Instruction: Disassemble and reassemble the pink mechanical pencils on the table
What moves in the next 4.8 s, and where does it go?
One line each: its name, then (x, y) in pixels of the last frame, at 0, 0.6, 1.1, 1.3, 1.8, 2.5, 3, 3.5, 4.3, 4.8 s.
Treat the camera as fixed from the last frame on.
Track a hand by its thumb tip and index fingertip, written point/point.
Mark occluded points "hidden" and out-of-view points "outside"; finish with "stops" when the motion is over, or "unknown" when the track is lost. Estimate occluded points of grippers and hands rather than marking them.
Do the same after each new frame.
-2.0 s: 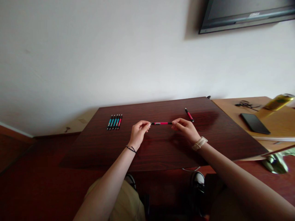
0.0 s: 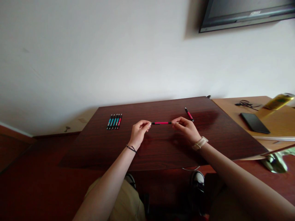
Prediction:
pink mechanical pencil: (162, 123) (163, 124) (164, 124) (166, 124) (170, 119) (173, 114) (180, 112) (184, 112) (187, 113) (187, 113)
left hand: (151, 124)/(151, 125) (151, 125)/(151, 125) (153, 126)/(153, 126) (156, 128)/(156, 129) (165, 132)/(165, 134) (169, 109)/(167, 106) (178, 105)/(177, 103) (181, 103)/(181, 105) (185, 103)/(185, 107) (184, 104)/(184, 107)
right hand: (173, 123)/(173, 123) (174, 121)/(177, 129) (175, 120)/(176, 130) (176, 119)/(174, 122) (167, 126)/(165, 128) (174, 123)/(175, 124) (182, 121)/(182, 117) (188, 121)/(189, 113) (192, 120)/(194, 110) (192, 120)/(195, 111)

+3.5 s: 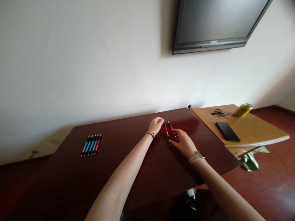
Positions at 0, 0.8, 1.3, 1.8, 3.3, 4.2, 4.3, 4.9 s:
left hand: (164, 120)/(164, 121) (167, 118)/(168, 122) (167, 119)/(168, 122) (166, 120)/(168, 122) (165, 121)/(167, 123) (145, 158)/(147, 158) (145, 163)/(147, 162) (144, 169)/(145, 170)
right hand: (171, 140)/(171, 132) (175, 137)/(176, 127) (175, 137)/(177, 127) (175, 138)/(177, 128) (175, 138)/(177, 128) (153, 157)/(152, 157) (150, 161)/(149, 161) (147, 167)/(146, 167)

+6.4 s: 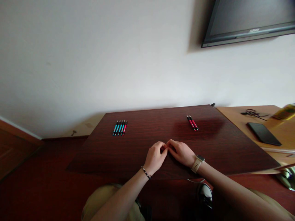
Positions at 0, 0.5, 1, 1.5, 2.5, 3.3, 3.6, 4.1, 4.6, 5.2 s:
pink mechanical pencil (barrel): (125, 128) (125, 128) (125, 128) (125, 128) (146, 126) (161, 137) stops
left hand: (166, 149)/(168, 150) (168, 149)/(168, 150) (133, 131)/(133, 132) (123, 134)/(122, 136) (137, 133)/(138, 134) (150, 138)/(151, 139) (149, 137)/(150, 139) (149, 137)/(149, 140) (149, 132)/(146, 143) (148, 132)/(146, 141)
right hand: (169, 148)/(168, 149) (170, 148)/(169, 149) (169, 151)/(169, 152) (168, 153)/(169, 154) (172, 141)/(174, 143) (175, 136)/(175, 136) stops

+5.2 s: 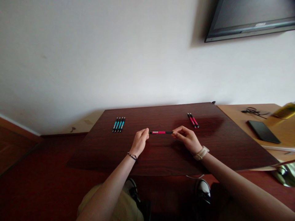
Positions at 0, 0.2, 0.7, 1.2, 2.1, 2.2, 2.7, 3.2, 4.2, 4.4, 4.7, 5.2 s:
pink mechanical pencil (barrel): (160, 133) (160, 132) (158, 134) (158, 135) (148, 129) (147, 129) (144, 131) (148, 137) (171, 150) stops
black pencil grip with tip: hidden hidden hidden hidden (179, 129) (180, 128) (183, 130) (176, 138) (165, 131) (163, 131) (161, 129) (163, 126)
thin white refill: hidden hidden hidden hidden (165, 127) (167, 127) (173, 129) (166, 139) (162, 137) (161, 136) stops
left hand: (148, 128)/(146, 138) (149, 128)/(145, 140) (149, 133)/(143, 140) (149, 133)/(146, 139) (140, 128)/(135, 137) (139, 129)/(135, 137) (136, 130)/(131, 139) (140, 135)/(137, 145) (162, 140)/(162, 148) (164, 140)/(163, 148) stops
right hand: (175, 133)/(175, 133) (175, 133)/(175, 133) (174, 135)/(174, 135) (174, 135)/(174, 135) (187, 130)/(186, 129) (188, 130)/(187, 129) (188, 131)/(189, 131) (181, 138)/(181, 138) (166, 126)/(166, 127) (161, 127)/(163, 128) (161, 125)/(161, 125) (165, 122)/(164, 121)

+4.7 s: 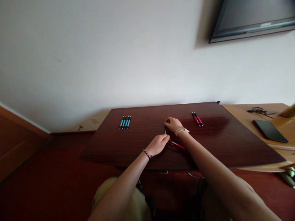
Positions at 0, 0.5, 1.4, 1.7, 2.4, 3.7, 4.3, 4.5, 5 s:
pink mechanical pencil (barrel): (178, 145) (178, 146) (178, 145) (178, 144) (180, 137) (151, 130) stops
black pencil grip with tip: (165, 127) (168, 124) (167, 125) (170, 124) (170, 128) (178, 130) (176, 129) (176, 129) (168, 131)
left hand: (170, 136)/(168, 144) (171, 137)/(167, 144) (170, 136)/(168, 145) (170, 136)/(167, 143) (171, 130)/(171, 138) (144, 130)/(144, 133) (144, 131)/(144, 132) (144, 131)/(143, 132) (169, 137)/(169, 130)
right hand: (166, 123)/(166, 123) (169, 120)/(169, 120) (167, 125)/(167, 125) (170, 124)/(170, 123) (169, 127)/(169, 127) (181, 128)/(181, 128) (181, 129)/(180, 128) (180, 130)/(180, 128) (173, 131)/(173, 131)

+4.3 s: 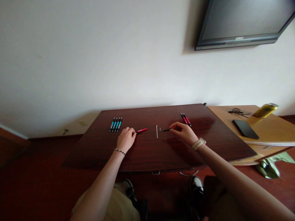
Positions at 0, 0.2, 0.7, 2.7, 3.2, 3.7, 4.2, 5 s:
black pencil grip with tip: (166, 130) (166, 131) (159, 132) (162, 136) stops
left hand: (135, 133)/(135, 134) (135, 134)/(135, 134) (160, 138)/(160, 132) (161, 138)/(161, 138) (161, 139)/(161, 138) (161, 139)/(161, 138) (161, 138)/(161, 137) (162, 138)/(163, 137)
right hand: (171, 130)/(170, 129) (170, 131)/(170, 130) (163, 133)/(163, 132) unknown

